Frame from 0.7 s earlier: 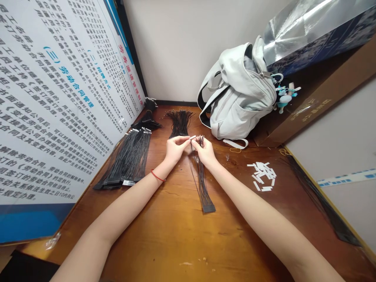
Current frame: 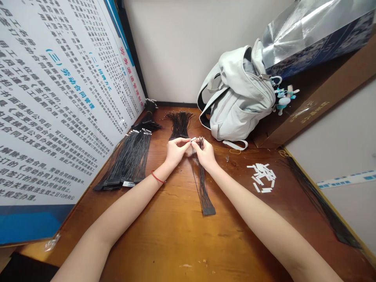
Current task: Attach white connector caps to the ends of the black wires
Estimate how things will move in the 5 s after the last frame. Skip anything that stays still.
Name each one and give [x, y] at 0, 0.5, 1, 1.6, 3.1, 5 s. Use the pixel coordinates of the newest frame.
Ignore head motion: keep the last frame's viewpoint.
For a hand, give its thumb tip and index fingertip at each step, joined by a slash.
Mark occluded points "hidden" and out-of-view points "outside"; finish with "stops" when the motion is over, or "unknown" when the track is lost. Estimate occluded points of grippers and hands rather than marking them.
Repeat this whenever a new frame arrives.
black wire harness: [202, 180] [216, 173] [196, 178] [199, 180] [200, 179] [180, 157]
white connector cap: [193, 139] [205, 147] [191, 137] [193, 138] [194, 139] hidden
left hand: [193, 142]/[192, 140] [202, 149]/[202, 147] [191, 141]/[188, 138] [192, 142]/[190, 139] [194, 143]/[193, 141] unknown
right hand: [192, 142]/[193, 144] [203, 136]/[205, 139] [192, 141]/[194, 144] [191, 142]/[194, 146] [193, 143]/[194, 146] [173, 165]/[175, 160]

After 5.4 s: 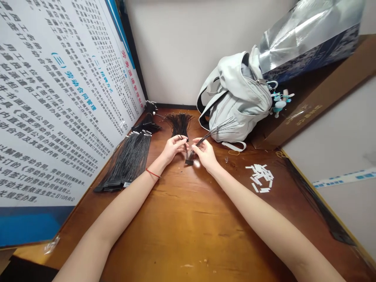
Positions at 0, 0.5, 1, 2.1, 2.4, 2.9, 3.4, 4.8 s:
black wire harness: [196, 146] [194, 145] [194, 145] [196, 144] [196, 144] [196, 145] [196, 144] [188, 170]
white connector cap: hidden hidden hidden [161, 118] [161, 118] [161, 117] [160, 116] [181, 130]
left hand: [188, 140]/[186, 139] [187, 137]/[184, 138] [188, 138]/[185, 139] [193, 148]/[188, 143] [193, 148]/[188, 143] [193, 149]/[189, 143] [191, 146]/[186, 141] [193, 144]/[194, 143]
right hand: [191, 145]/[194, 142] [187, 153]/[194, 146] [188, 154]/[192, 146] [189, 152]/[192, 145] [189, 151]/[192, 145] [189, 152]/[192, 145] [189, 150]/[192, 146] [197, 140]/[198, 142]

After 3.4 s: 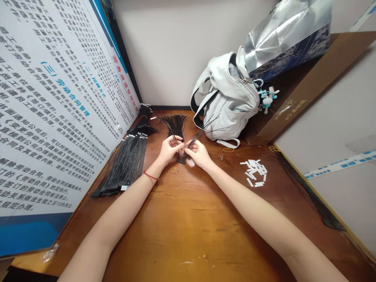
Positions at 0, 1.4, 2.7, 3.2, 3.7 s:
black wire harness: [190, 143] [184, 169] [186, 177] stops
white connector cap: [153, 118] [175, 130] [187, 140] stops
left hand: [186, 145]/[181, 141] [187, 144]/[189, 143] [186, 143]/[184, 139] [186, 143]/[185, 140] [188, 144]/[187, 141]
right hand: [184, 150]/[187, 145] [191, 140]/[193, 141] [185, 145]/[188, 147] stops

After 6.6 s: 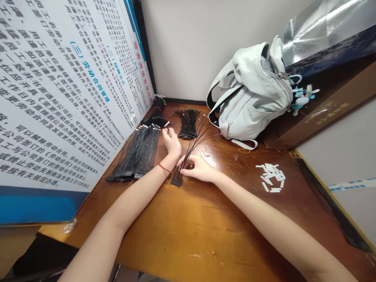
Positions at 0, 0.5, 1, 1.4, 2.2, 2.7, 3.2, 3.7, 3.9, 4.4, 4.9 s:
black wire harness: [186, 157] [186, 158] [192, 159] [196, 161] [193, 160] [199, 161] [196, 165] [195, 167] [195, 168] [195, 172] [195, 173]
white connector cap: hidden hidden hidden [192, 125] [186, 123] [192, 125] [197, 130] [195, 132] [196, 133] [202, 135] [202, 136]
right hand: [181, 172]/[178, 167] [183, 168]/[178, 168] [188, 153]/[187, 152] [197, 143]/[199, 144] [197, 144]/[200, 147] [203, 141]/[207, 143] [209, 136]/[209, 137] [210, 136]/[209, 136] [207, 136]/[206, 137] [201, 141]/[201, 141] [199, 142]/[200, 143]

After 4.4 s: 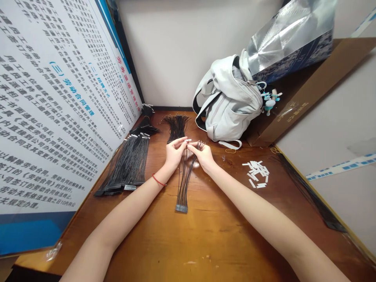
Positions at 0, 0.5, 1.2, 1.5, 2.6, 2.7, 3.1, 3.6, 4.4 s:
black wire harness: [185, 176] [185, 177] [185, 177] [185, 177] [185, 178] [185, 178] [186, 176] [185, 167] [177, 161]
white connector cap: [189, 140] [189, 141] [189, 140] [189, 140] [190, 141] [190, 141] [190, 140] [181, 131] [156, 128]
left hand: [189, 142]/[187, 138] [189, 142]/[188, 138] [189, 142]/[189, 139] [188, 142]/[188, 139] [189, 143]/[190, 140] [190, 144]/[190, 141] [190, 143]/[189, 138] [187, 140]/[184, 143] [162, 134]/[162, 138]
right hand: [188, 145]/[189, 146] [186, 147]/[188, 148] [187, 146]/[189, 147] [187, 146]/[189, 148] [188, 146]/[189, 147] [188, 146]/[189, 147] [189, 145]/[190, 146] [189, 145]/[190, 144] [174, 175]/[173, 171]

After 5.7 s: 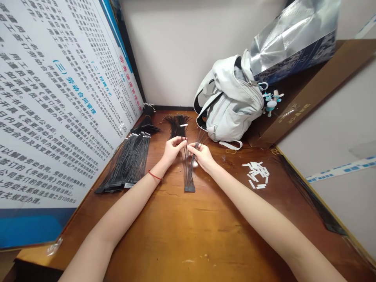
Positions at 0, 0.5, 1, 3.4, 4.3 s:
black wire harness: [189, 162] [181, 161] [180, 162] [180, 156] [189, 168]
white connector cap: [184, 125] [181, 126] [180, 125] [163, 123] [186, 132]
left hand: [188, 142]/[186, 140] [182, 136]/[179, 140] [183, 137]/[181, 140] [172, 132]/[170, 137] [192, 143]/[189, 148]
right hand: [186, 147]/[188, 147] [184, 151]/[186, 151] [183, 151]/[185, 151] [174, 161]/[175, 161] [196, 138]/[194, 140]

